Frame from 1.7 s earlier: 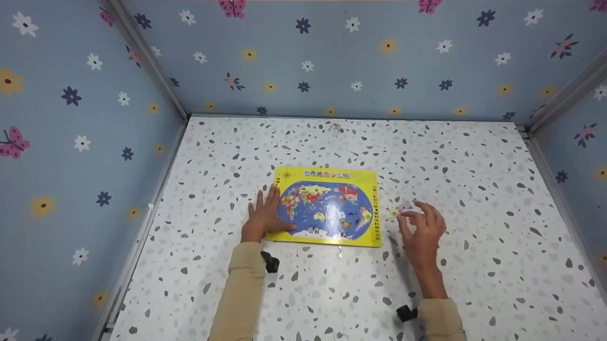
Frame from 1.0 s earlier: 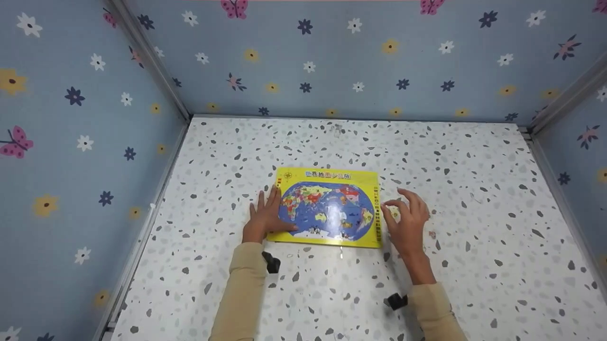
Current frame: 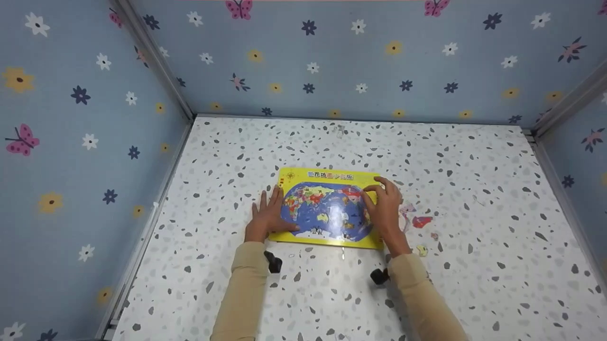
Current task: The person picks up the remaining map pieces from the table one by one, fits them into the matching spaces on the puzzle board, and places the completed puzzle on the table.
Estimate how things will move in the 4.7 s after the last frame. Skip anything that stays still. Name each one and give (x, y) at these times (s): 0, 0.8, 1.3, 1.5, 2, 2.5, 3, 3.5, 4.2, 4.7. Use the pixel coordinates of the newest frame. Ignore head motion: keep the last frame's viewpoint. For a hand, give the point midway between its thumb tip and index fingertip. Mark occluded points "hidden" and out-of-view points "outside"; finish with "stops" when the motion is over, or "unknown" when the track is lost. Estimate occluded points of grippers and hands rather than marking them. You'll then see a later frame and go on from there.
tiny map puzzle piece: (361, 192) (345, 191) (342, 191) (341, 191) (342, 191) (341, 192) hidden hidden hidden hidden
right hand: (357, 187) (341, 186) (335, 185) (334, 185) (335, 189) (334, 191) (334, 196) (347, 197) (367, 199) (384, 203)

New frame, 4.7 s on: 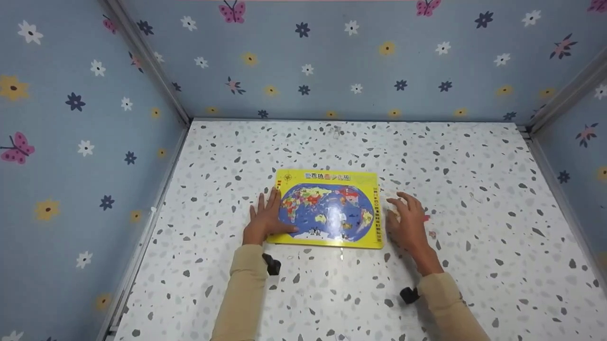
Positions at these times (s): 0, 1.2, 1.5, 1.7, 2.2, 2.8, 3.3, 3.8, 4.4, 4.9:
red map puzzle piece: (426, 218) (418, 221) (419, 221) (418, 221) (417, 221) (417, 218) (409, 210) (400, 203) (382, 196) (374, 193)
right hand: (381, 202) (413, 217) (413, 218) (412, 218) (411, 217) (413, 214) (403, 207) (393, 200) (377, 193) (368, 190)

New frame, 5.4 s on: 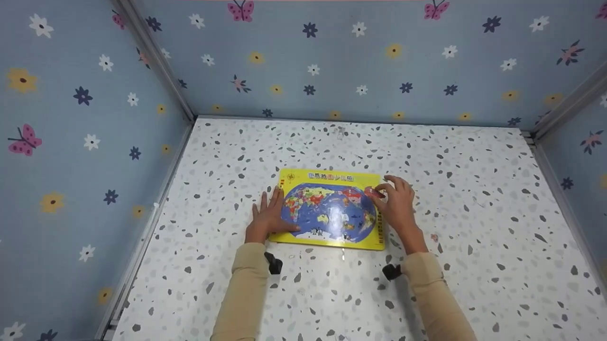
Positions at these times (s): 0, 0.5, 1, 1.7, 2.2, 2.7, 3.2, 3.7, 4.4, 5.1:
red map puzzle piece: (371, 192) (365, 191) (358, 192) (350, 193) stops
right hand: (366, 190) (361, 188) (353, 188) (345, 188) (344, 188) (343, 188) (344, 193) (344, 193) (357, 197) (372, 200)

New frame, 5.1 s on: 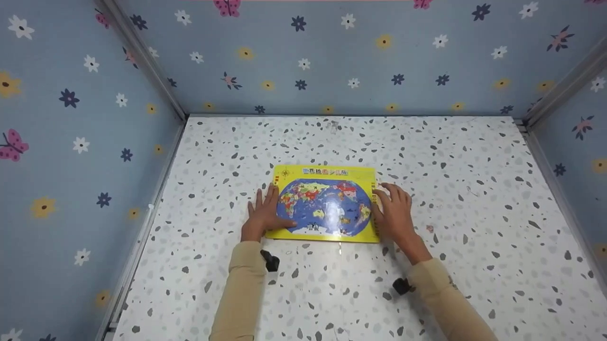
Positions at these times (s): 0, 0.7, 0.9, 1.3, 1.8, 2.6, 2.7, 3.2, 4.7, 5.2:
pale pink map puzzle piece: (403, 201) (403, 201) (403, 201) (403, 201) (404, 202) (404, 199) (402, 198) (397, 196) (366, 190) (357, 194)
right hand: (366, 194) (392, 194) (401, 194) (401, 195) (402, 199) (402, 196) (401, 196) (396, 192) (365, 188) (356, 191)

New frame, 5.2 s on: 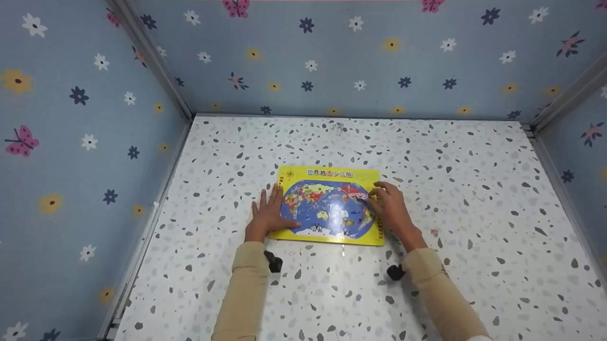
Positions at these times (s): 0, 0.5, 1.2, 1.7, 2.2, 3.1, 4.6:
right hand: (361, 193) (354, 194) (353, 193) (354, 193) (347, 193) (370, 194) (394, 223)

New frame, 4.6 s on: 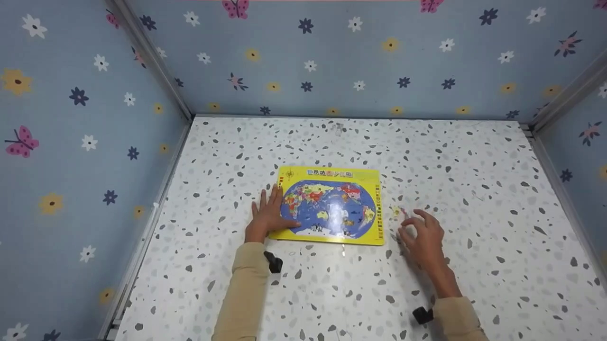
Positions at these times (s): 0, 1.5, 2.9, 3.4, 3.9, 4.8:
small yellowish map puzzle piece: (399, 228) (398, 227) (367, 209) (363, 204) (356, 200) (356, 202)
right hand: (394, 223) (391, 224) (364, 206) (359, 200) (351, 197) (349, 204)

